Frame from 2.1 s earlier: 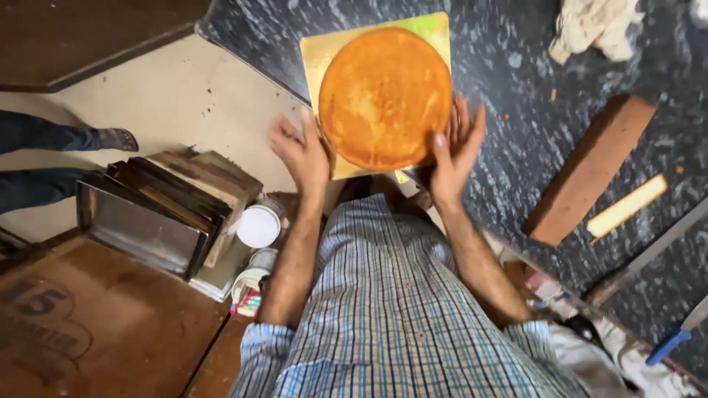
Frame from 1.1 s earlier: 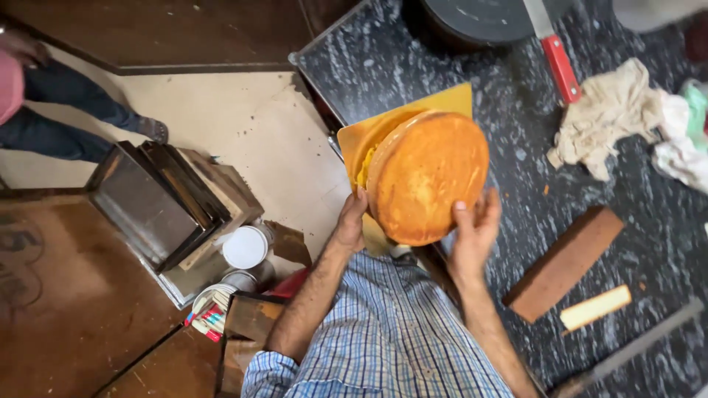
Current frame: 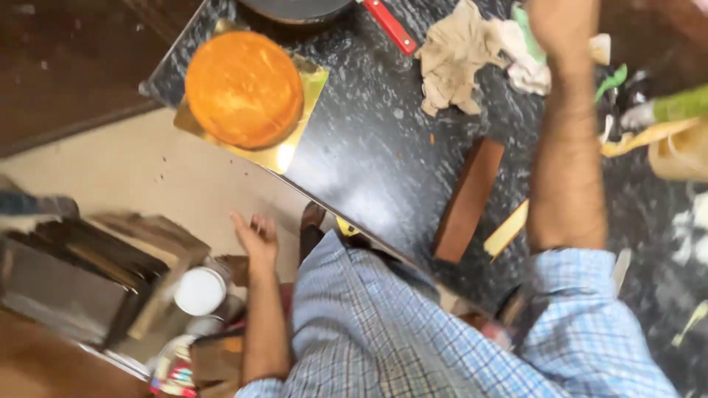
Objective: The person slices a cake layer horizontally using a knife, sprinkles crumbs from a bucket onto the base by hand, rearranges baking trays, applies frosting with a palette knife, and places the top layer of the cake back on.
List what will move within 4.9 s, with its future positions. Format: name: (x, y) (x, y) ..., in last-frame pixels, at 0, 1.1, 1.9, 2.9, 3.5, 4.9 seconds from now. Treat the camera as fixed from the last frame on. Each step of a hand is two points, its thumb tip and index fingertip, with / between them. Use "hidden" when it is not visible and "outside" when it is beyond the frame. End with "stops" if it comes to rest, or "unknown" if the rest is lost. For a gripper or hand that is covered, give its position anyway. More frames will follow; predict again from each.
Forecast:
beige cloth rag: (456, 57) (409, 134) (301, 373) (271, 328) (273, 324) (354, 275)
left hand: (229, 214)/(248, 215) (235, 364)/(239, 361) (315, 367)/(277, 352) (248, 328)/(250, 310) (257, 327)/(245, 316) (385, 303)/(359, 275)
right hand: (513, 8)/outside (403, 132)/(406, 115) (284, 310)/(265, 315) unknown

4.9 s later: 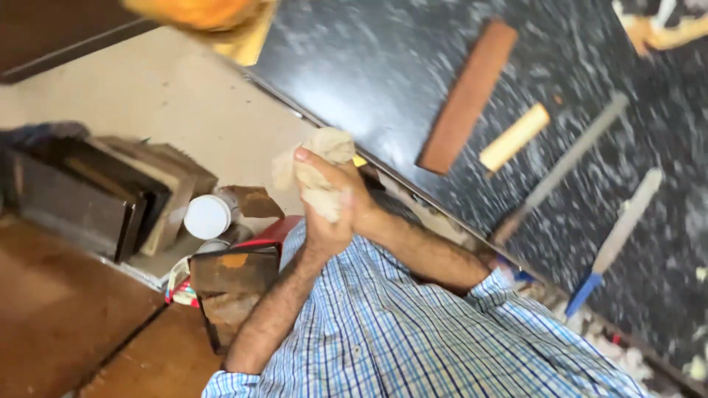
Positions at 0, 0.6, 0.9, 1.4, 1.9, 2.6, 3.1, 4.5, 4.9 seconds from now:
beige cloth rag: (321, 168) (344, 36) (350, 10) stops
long brown cake strip: (468, 96) (468, 96) (468, 96) (473, 99) (402, 169) (235, 344) (246, 353) hidden hidden
greasy baking paper sheet: (232, 293) (232, 293) (232, 293) (232, 293) (232, 293) (232, 293) (232, 293) (246, 319) (239, 301)
left hand: (351, 198)/(325, 167) (380, 47)/(350, 12) (394, 116)/(385, 99) (322, 175)/(318, 161) (300, 252)/(300, 251) (256, 354)/(255, 355) (260, 348)/(254, 354) (253, 349)/(254, 340) (245, 334)/(248, 349)
right hand: (306, 162)/(304, 163) (508, 140)/(557, 140) (496, 142)/(512, 144) (446, 104)/(495, 99) (412, 166)/(413, 141) (242, 334)/(240, 325) (255, 335)/(237, 328) (232, 322)/(227, 320) (247, 281)/(228, 268)

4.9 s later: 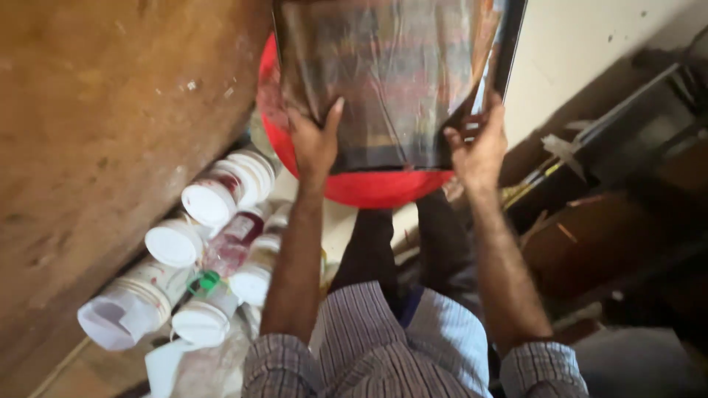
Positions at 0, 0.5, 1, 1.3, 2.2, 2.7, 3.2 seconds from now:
greasy baking paper sheet: (387, 80) (423, 96) (428, 115) (428, 115) hidden hidden hidden
left hand: (339, 106)/(295, 96) (433, 135)/(379, 66) unknown
right hand: (451, 133)/(486, 99) (522, 232)/(538, 207) outside outside outside outside outside

